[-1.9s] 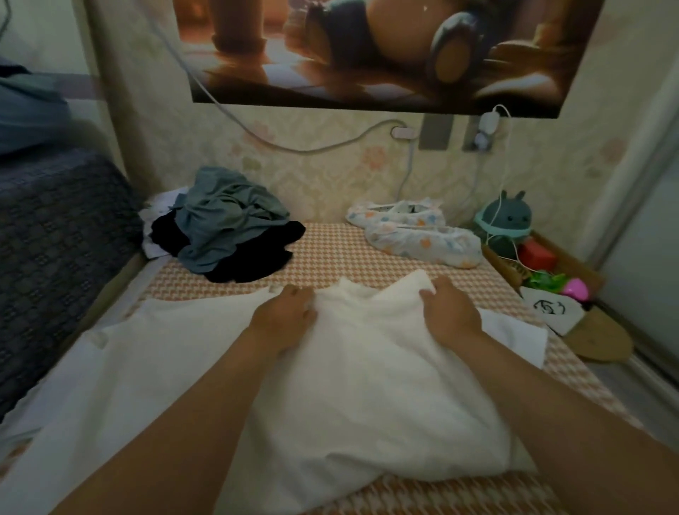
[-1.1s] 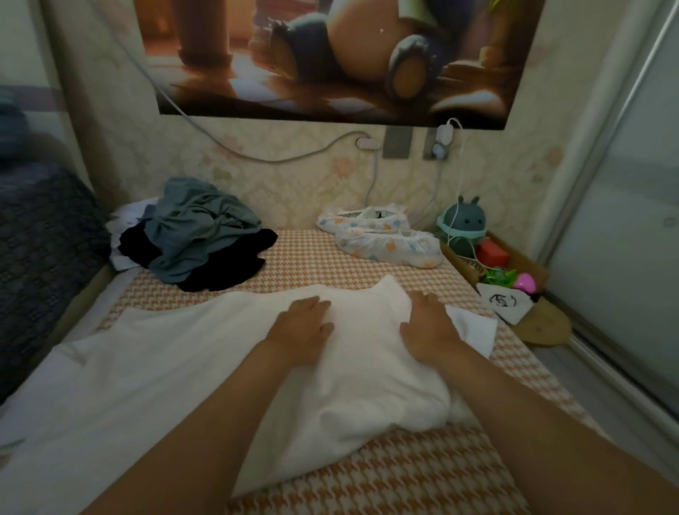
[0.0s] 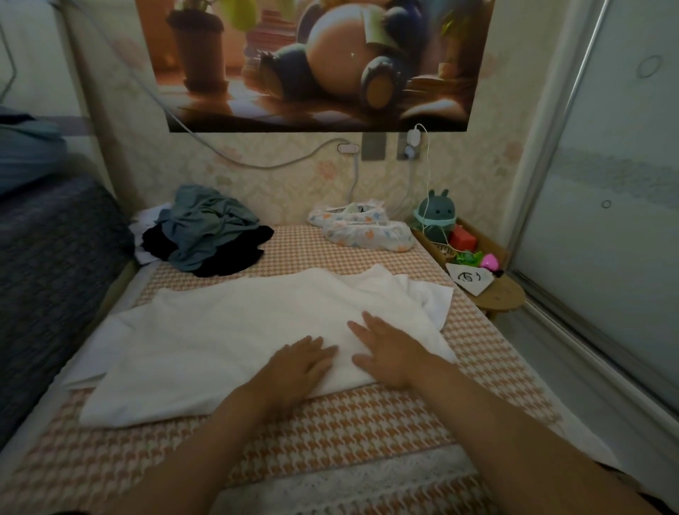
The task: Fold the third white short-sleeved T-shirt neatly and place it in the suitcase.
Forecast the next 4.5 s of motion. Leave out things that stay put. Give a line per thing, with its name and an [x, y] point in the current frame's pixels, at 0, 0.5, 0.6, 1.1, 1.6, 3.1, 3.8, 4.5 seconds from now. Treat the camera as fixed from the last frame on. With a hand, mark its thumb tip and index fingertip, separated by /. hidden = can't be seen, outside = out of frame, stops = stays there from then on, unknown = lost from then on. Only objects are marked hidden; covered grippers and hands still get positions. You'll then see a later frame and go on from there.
white short-sleeved T-shirt: [271, 334] [274, 335] [274, 335] [274, 335] [274, 335] [320, 313] [226, 345] [238, 350]
left hand: [333, 360]/[337, 343] [150, 379]/[141, 369] [138, 383]/[121, 373] [156, 373]/[152, 349] [336, 314]/[330, 291] [390, 312]/[392, 299] [200, 318]/[197, 324] [221, 304]/[211, 296]
right hand: [358, 352]/[352, 321] [229, 379]/[226, 345] [202, 405]/[200, 365] [252, 348]/[248, 334] [367, 311]/[372, 290] [420, 258]/[423, 258] [292, 316]/[286, 298] [281, 291]/[283, 271]

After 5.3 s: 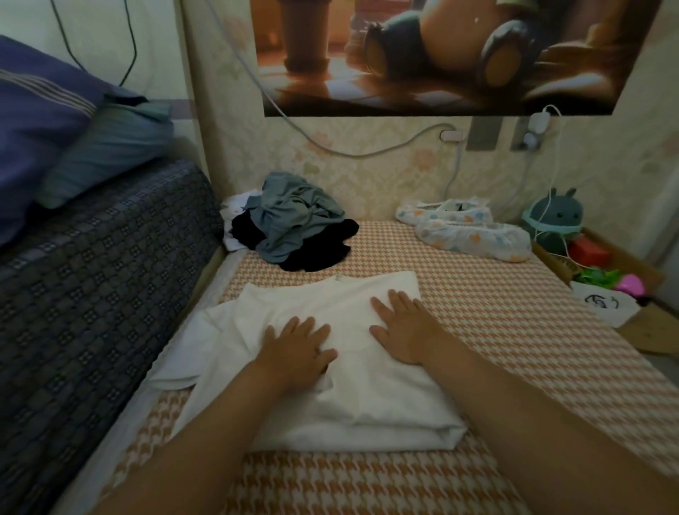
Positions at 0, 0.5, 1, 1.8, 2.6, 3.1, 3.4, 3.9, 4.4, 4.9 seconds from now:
white short-sleeved T-shirt: [334, 366] [315, 351] [317, 365] [309, 366] [314, 359] [303, 363] [290, 365] [334, 360] [324, 361] [330, 363]
left hand: [332, 353]/[328, 328] [350, 406]/[354, 393] [294, 332]/[274, 351] [200, 330]/[207, 330] [179, 342]/[159, 340] [164, 339]/[158, 337] [148, 319]/[146, 305] [257, 390]/[262, 343] [199, 326]/[212, 312] [210, 359]/[223, 355]
right hand: [372, 324]/[374, 294] [407, 420]/[379, 388] [355, 373]/[363, 372] [284, 339]/[286, 330] [212, 328]/[207, 303] [197, 312]/[184, 295] [160, 320]/[145, 278] [321, 314]/[307, 290] [284, 303]/[291, 310] [299, 296]/[300, 291]

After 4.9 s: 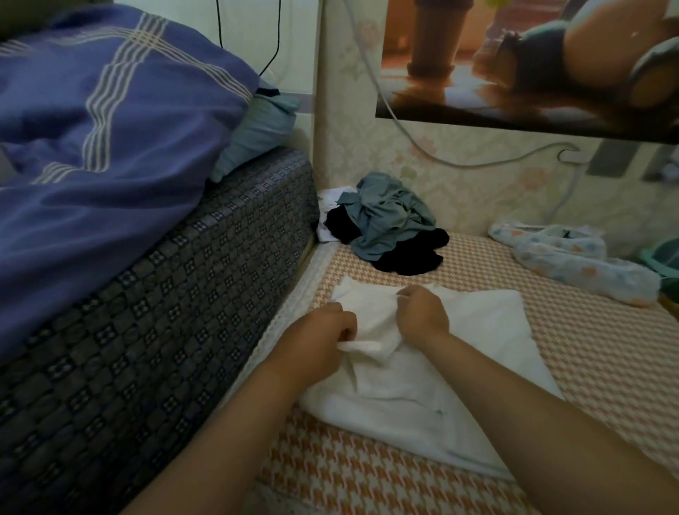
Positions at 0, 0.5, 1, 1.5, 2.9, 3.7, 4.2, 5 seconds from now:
white short-sleeved T-shirt: [430, 372] [424, 372] [411, 367] [480, 385] [522, 380] [522, 387] [522, 387] [522, 372]
left hand: [332, 343]/[346, 342] [345, 342]/[334, 336] [342, 354]/[327, 351] [427, 345]/[417, 336] [535, 420]/[512, 381] [474, 324]/[452, 296] [503, 408]/[487, 360] [488, 409]/[496, 400]
right hand: [405, 298]/[403, 293] [346, 288]/[350, 281] [341, 306]/[312, 296] [444, 288]/[441, 286] [548, 378]/[544, 360] [496, 348]/[507, 316] [526, 400]/[521, 361] [546, 465]/[523, 387]

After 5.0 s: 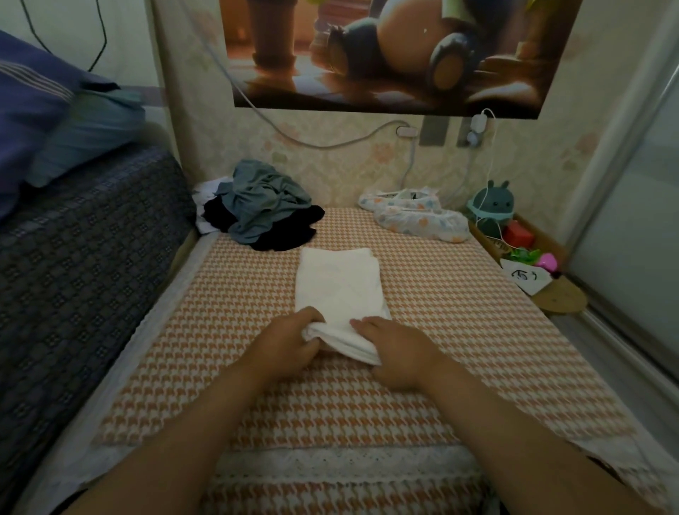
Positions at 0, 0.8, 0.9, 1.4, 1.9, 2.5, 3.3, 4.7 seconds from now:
white short-sleeved T-shirt: [342, 303] [345, 303] [348, 303] [344, 305] [346, 304] [350, 315] [344, 336] [377, 335]
left hand: [320, 336]/[327, 328] [367, 342]/[369, 318] [368, 348]/[370, 309] [341, 347]/[330, 302] [324, 330]/[322, 307] [326, 291]/[328, 282] [327, 305]/[322, 289] [367, 338]/[376, 306]
right hand: [369, 365]/[353, 315] [379, 288]/[388, 308] [386, 284]/[388, 295] [358, 343]/[360, 296] [375, 324]/[372, 302] [379, 295]/[382, 281] [351, 318]/[353, 315] [399, 346]/[395, 318]

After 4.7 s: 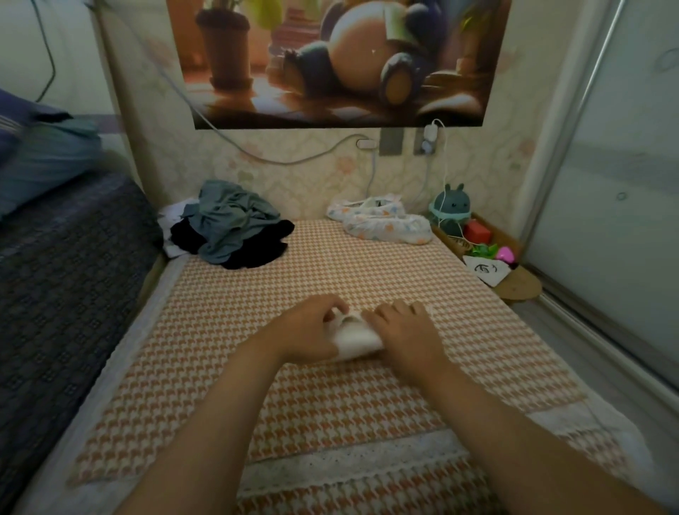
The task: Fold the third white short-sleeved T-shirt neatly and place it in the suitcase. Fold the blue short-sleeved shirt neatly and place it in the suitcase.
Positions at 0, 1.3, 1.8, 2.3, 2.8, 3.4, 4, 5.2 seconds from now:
white short-sleeved T-shirt: [352, 338] [506, 321] outside outside outside outside outside hidden
left hand: [342, 341]/[348, 310] [482, 339]/[480, 309] outside outside outside outside [676, 364]/[667, 350] [216, 223]/[211, 209]
right hand: [374, 346]/[368, 320] [501, 327]/[482, 302] outside outside outside outside [678, 384]/[667, 379] [237, 238]/[232, 198]

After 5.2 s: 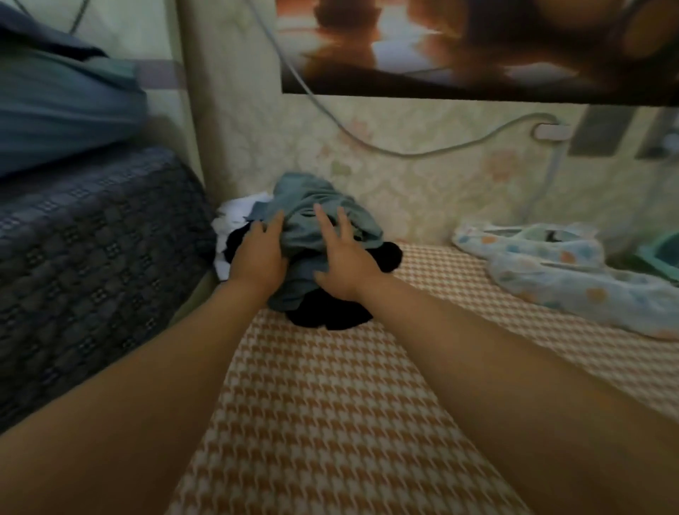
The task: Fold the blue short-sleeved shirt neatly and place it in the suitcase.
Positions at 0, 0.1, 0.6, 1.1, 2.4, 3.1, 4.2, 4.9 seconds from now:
blue short-sleeved shirt: [310, 231] [305, 233] [310, 258] outside [409, 435] [452, 502] outside outside
left hand: [287, 244]/[283, 218] [278, 241]/[283, 246] [337, 313]/[330, 316] outside [326, 470]/[345, 424] outside outside outside/[290, 497]
right hand: [316, 274]/[318, 206] [303, 265]/[298, 204] [364, 322]/[373, 325] outside outside/[455, 403] outside outside outside

